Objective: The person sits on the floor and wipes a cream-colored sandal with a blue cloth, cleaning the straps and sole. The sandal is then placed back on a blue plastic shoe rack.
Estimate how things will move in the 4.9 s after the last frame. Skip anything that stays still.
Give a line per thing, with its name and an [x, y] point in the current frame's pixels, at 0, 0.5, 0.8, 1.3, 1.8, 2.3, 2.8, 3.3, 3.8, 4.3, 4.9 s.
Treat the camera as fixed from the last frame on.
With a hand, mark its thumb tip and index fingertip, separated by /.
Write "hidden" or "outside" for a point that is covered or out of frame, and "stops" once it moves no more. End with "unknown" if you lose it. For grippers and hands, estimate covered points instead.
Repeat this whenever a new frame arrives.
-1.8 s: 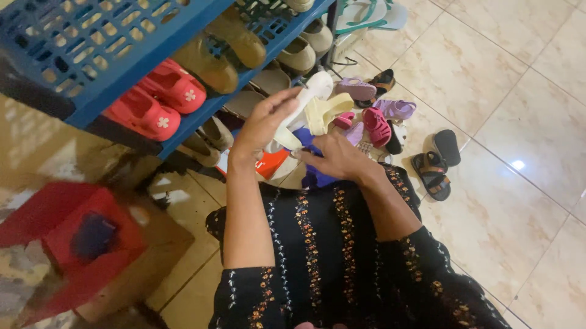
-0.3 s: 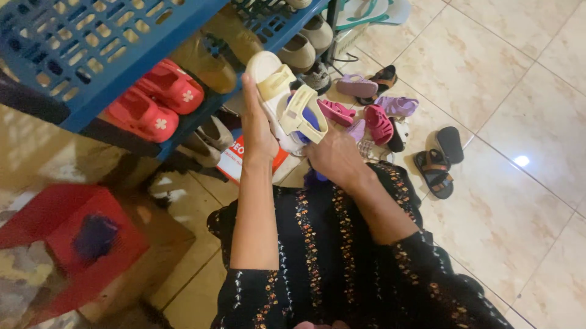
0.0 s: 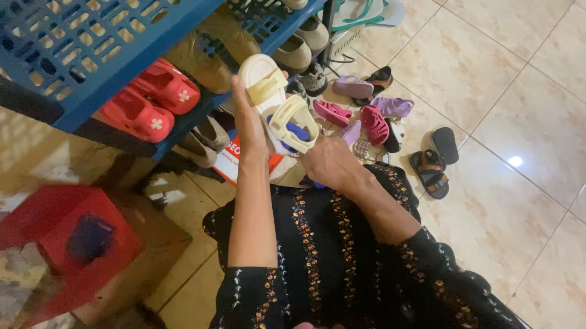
cream-colored sandal: [276, 104] [293, 103] [260, 90] [278, 94] [285, 92] [290, 94] [278, 93] [306, 112] [299, 107] [302, 101] [300, 106]
blue cloth: [300, 143] [315, 141] [303, 154] [317, 133] [317, 161] [337, 158] [328, 145] [328, 127] [330, 159] [340, 162] [332, 123]
left hand: [232, 78]/[270, 66] [271, 84]/[296, 83] [223, 85]/[247, 64] [255, 72]/[285, 74] [271, 80]/[283, 70] [271, 102]/[279, 78] [245, 82]/[275, 67] [283, 84]/[308, 84] [275, 94]/[300, 92] [276, 95]/[298, 81] [276, 84]/[294, 80]
right hand: [307, 152]/[307, 148] [310, 145]/[307, 124] [304, 164]/[308, 152] [321, 140]/[325, 140] [309, 156]/[303, 148] [349, 115]/[346, 125] [327, 151]/[321, 147] [329, 133]/[327, 121] [326, 142]/[330, 145] [340, 138]/[321, 125] [333, 132]/[342, 129]

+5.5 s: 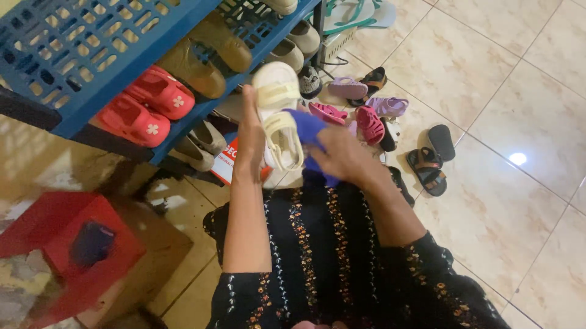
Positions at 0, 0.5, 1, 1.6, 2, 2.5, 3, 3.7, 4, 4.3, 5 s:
cream-colored sandal: [279, 119] [293, 131] [263, 105] [248, 100] [267, 104] [266, 104] [265, 99] [249, 96] [244, 108] [242, 106] [280, 117]
blue cloth: [310, 139] [311, 138] [315, 137] [292, 153] [290, 147] [293, 145] [294, 139] [288, 144] [297, 128] [290, 144] [304, 124]
left hand: [245, 86]/[285, 85] [270, 95]/[297, 100] [222, 87]/[267, 80] [202, 95]/[243, 69] [226, 91]/[269, 77] [222, 95]/[262, 76] [221, 90]/[260, 71] [201, 97]/[237, 64] [207, 118]/[233, 82] [210, 106]/[245, 78] [255, 92]/[277, 89]
right hand: [314, 147]/[327, 144] [302, 138]/[302, 127] [312, 136]/[321, 137] [294, 165]/[288, 153] [293, 159]/[290, 149] [295, 156]/[296, 149] [292, 154]/[291, 145] [294, 157]/[291, 149] [291, 146]/[295, 139] [287, 163]/[285, 153] [307, 137]/[293, 107]

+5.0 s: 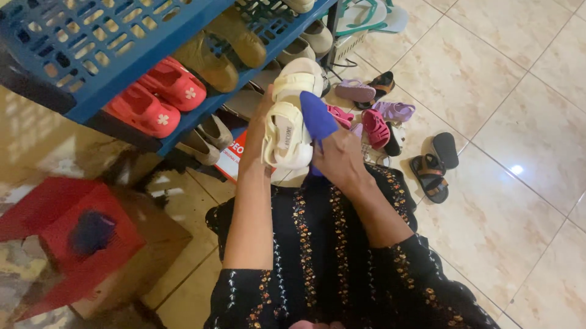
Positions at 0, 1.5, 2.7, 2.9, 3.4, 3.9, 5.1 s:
cream-colored sandal: [291, 114] [311, 117] [281, 99] [268, 95] [280, 95] [296, 98] [331, 55]
blue cloth: [317, 123] [346, 108] [329, 135] [329, 132] [293, 126] [332, 136] [340, 136]
left hand: [269, 87]/[290, 85] [310, 115]/[299, 83] [271, 96]/[261, 81] [248, 93]/[256, 80] [270, 91]/[260, 84] [259, 101]/[274, 87] [303, 95]/[306, 79]
right hand: [318, 137]/[308, 105] [332, 119]/[338, 101] [326, 127]/[318, 107] [327, 128]/[325, 103] [300, 143]/[302, 138] [333, 116]/[334, 98] [350, 94]/[346, 92]

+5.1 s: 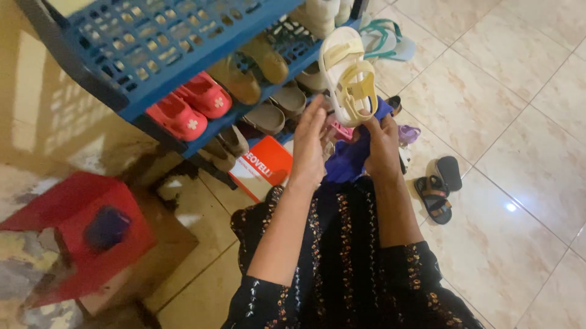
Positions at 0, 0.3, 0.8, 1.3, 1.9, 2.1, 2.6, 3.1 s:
cream-colored sandal: [348, 77] [348, 18] outside outside outside stops
blue cloth: [353, 151] [349, 126] [349, 34] [370, 20] outside outside outside outside
left hand: [321, 111]/[323, 97] [333, 67]/[323, 41] [332, 33]/[317, 4] [332, 30]/[319, 1] [333, 27]/outside [333, 26]/[318, 0] [331, 24]/outside [323, 26]/outside
right hand: [364, 112]/[360, 110] [363, 67]/[360, 63] [344, 9]/[336, 6] [354, 15]/[366, 3] outside outside outside outside

